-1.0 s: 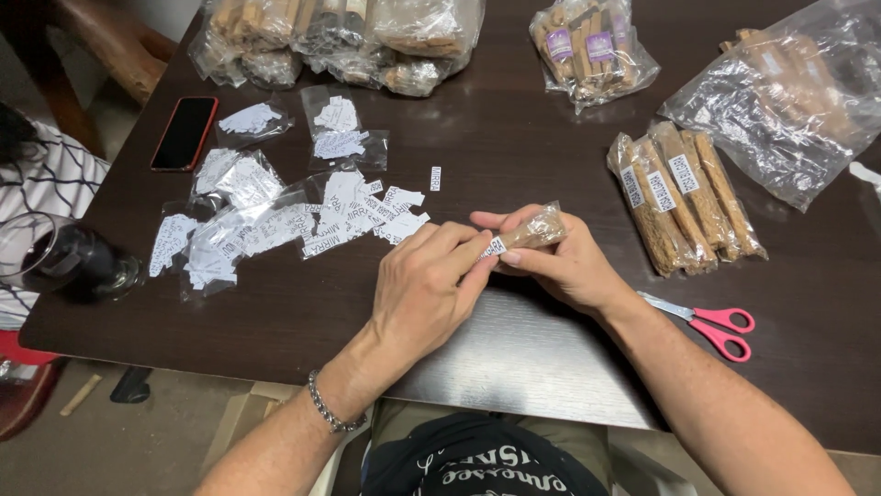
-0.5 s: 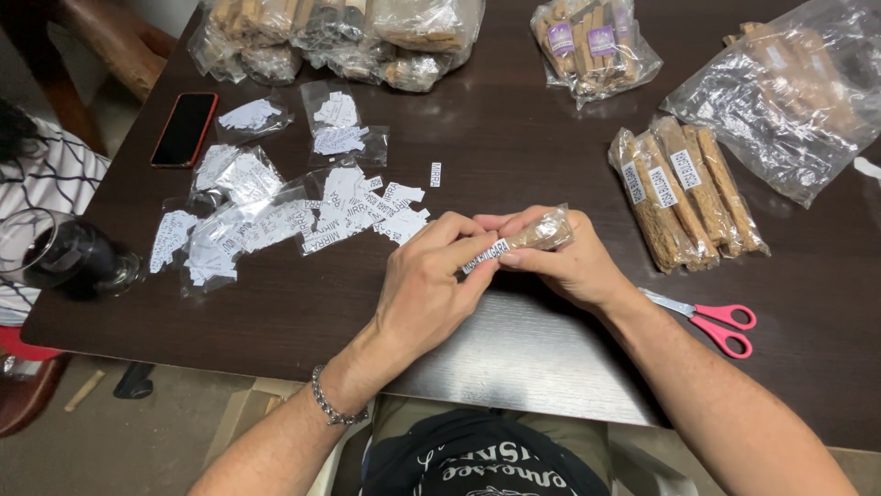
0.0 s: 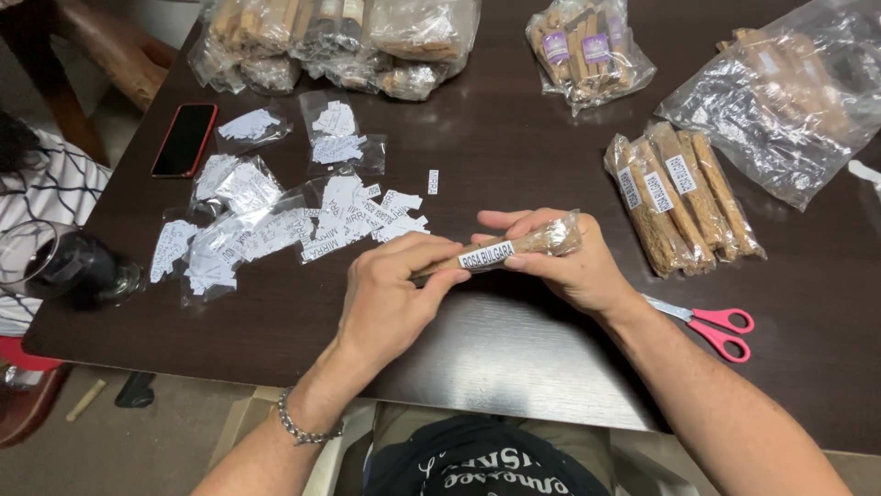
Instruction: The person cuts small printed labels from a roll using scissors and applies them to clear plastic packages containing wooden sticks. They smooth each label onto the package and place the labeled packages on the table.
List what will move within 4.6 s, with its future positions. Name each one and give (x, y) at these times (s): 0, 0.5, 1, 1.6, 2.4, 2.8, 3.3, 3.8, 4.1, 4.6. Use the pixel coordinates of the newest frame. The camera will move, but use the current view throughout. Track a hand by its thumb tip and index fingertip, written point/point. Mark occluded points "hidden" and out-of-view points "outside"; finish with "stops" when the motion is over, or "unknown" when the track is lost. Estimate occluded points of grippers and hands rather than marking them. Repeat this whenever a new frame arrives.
left hand: (464, 269)/(465, 244) (463, 289)/(465, 271) (471, 287)/(491, 235) (524, 330)/(529, 246) (492, 267)/(483, 229) (468, 260)/(489, 237) (462, 280)/(466, 259) (476, 274)/(483, 257) (450, 272)/(461, 262) (480, 273)/(482, 246)
right hand: (502, 264)/(508, 242) (497, 279)/(498, 255) (498, 276)/(497, 258) (503, 269)/(498, 248) (508, 257)/(510, 238) (504, 257)/(506, 235) (502, 272)/(503, 251) (499, 270)/(500, 249) (495, 269)/(498, 249) (503, 267)/(508, 247)

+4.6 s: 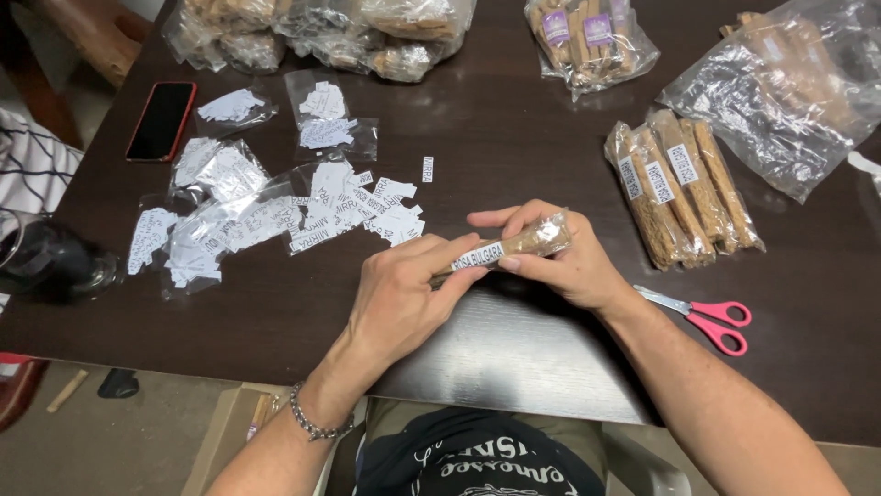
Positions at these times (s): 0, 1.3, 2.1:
left hand: (479, 269)/(481, 241) (470, 272)/(485, 259) (494, 301)/(485, 281)
right hand: (502, 263)/(507, 241) (521, 237)/(501, 176) (493, 257)/(492, 193)

